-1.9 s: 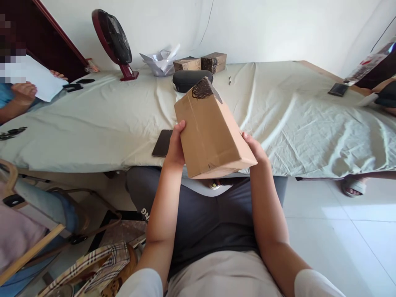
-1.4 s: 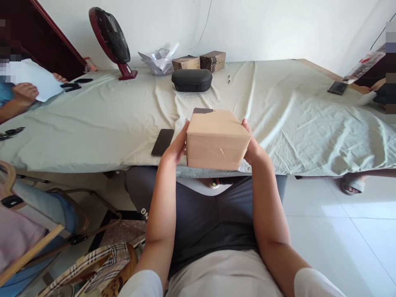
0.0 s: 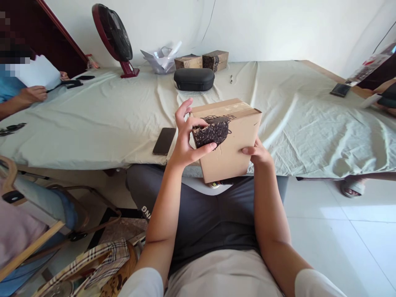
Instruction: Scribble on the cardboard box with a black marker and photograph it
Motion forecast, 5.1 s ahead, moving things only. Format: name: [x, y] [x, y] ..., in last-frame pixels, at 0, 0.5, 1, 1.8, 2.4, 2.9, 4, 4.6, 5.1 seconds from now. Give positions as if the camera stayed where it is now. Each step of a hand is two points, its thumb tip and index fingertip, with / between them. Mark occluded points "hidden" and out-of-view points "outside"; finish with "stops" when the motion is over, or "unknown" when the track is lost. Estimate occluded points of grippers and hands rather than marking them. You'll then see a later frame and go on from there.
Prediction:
cardboard box with black scribbles: [225, 139] [225, 131] [202, 124] [203, 125] [204, 124] [204, 128] [204, 124] stops
black marker pen: hidden hidden [235, 136] [239, 139] [247, 129] [212, 86] [256, 115] [242, 142] [241, 141]
left hand: [217, 146]/[207, 127] [211, 144]/[195, 104] [199, 142]/[183, 114] [198, 143]/[189, 120] [198, 143]/[187, 116] stops
right hand: [239, 149]/[235, 119] [233, 144]/[237, 115] [229, 138]/[231, 124] [230, 137]/[227, 135] [240, 124]/[237, 125] [188, 87]/[199, 95] [250, 111]/[248, 110] [243, 143]/[238, 140] [231, 142]/[226, 137]

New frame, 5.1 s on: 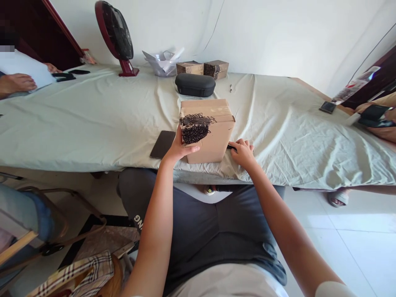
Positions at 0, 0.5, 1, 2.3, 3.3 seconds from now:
black smartphone: [162, 144] [162, 144] [162, 144] hidden [168, 131]
left hand: [201, 149]/[189, 120] [201, 148]/[190, 121] [191, 148]/[190, 129] unknown
right hand: [231, 149]/[226, 144] [234, 145]/[230, 142] [212, 153]/[217, 129] [211, 154]/[221, 125] [211, 154]/[221, 125]

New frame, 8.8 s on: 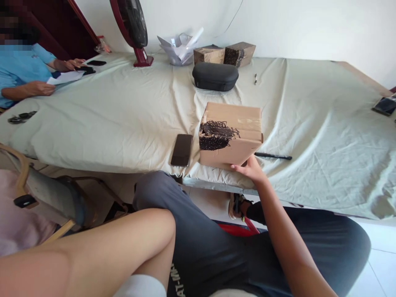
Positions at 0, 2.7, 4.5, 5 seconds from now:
cardboard box with black scribbles: [230, 135] [227, 133] [265, 140] [266, 142]
right hand: [229, 166]/[236, 141] [233, 165]/[242, 134] [292, 174]/[291, 139] [292, 174]/[294, 136]

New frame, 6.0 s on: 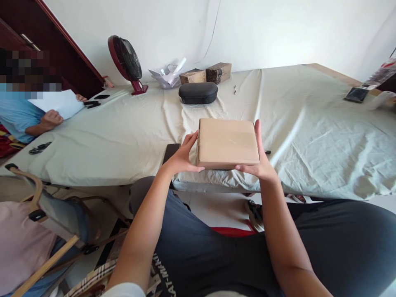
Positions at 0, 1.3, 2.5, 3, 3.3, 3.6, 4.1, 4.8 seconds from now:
cardboard box with black scribbles: [228, 144] [227, 142] [215, 148] [213, 142] [220, 137] [217, 140] [212, 150] [211, 152]
right hand: [238, 169]/[255, 118] [232, 166]/[236, 132] [225, 153]/[222, 135] [235, 142]/[222, 146] [236, 148]/[231, 136] [227, 167]/[228, 138] [222, 167]/[222, 144] [236, 153]/[237, 141]

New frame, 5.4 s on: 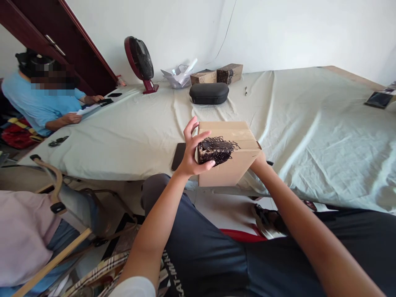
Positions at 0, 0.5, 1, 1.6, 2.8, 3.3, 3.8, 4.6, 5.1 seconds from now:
cardboard box with black scribbles: [227, 153] [225, 152] [223, 152] [221, 150] [202, 141] [224, 151] [226, 144] [223, 144] [228, 145]
black marker pen: [274, 150] [279, 144] [269, 98] [263, 111] [246, 152] [256, 155] stops
black smartphone: [179, 156] [179, 156] [179, 156] [179, 156] [179, 156] [179, 156] [183, 154] [187, 149] [193, 140]
left hand: [218, 167]/[212, 135] [218, 164]/[211, 132] [216, 166]/[203, 124] [217, 167]/[198, 123] [198, 143]/[172, 114] [209, 153]/[193, 120] [191, 157]/[182, 149] unknown

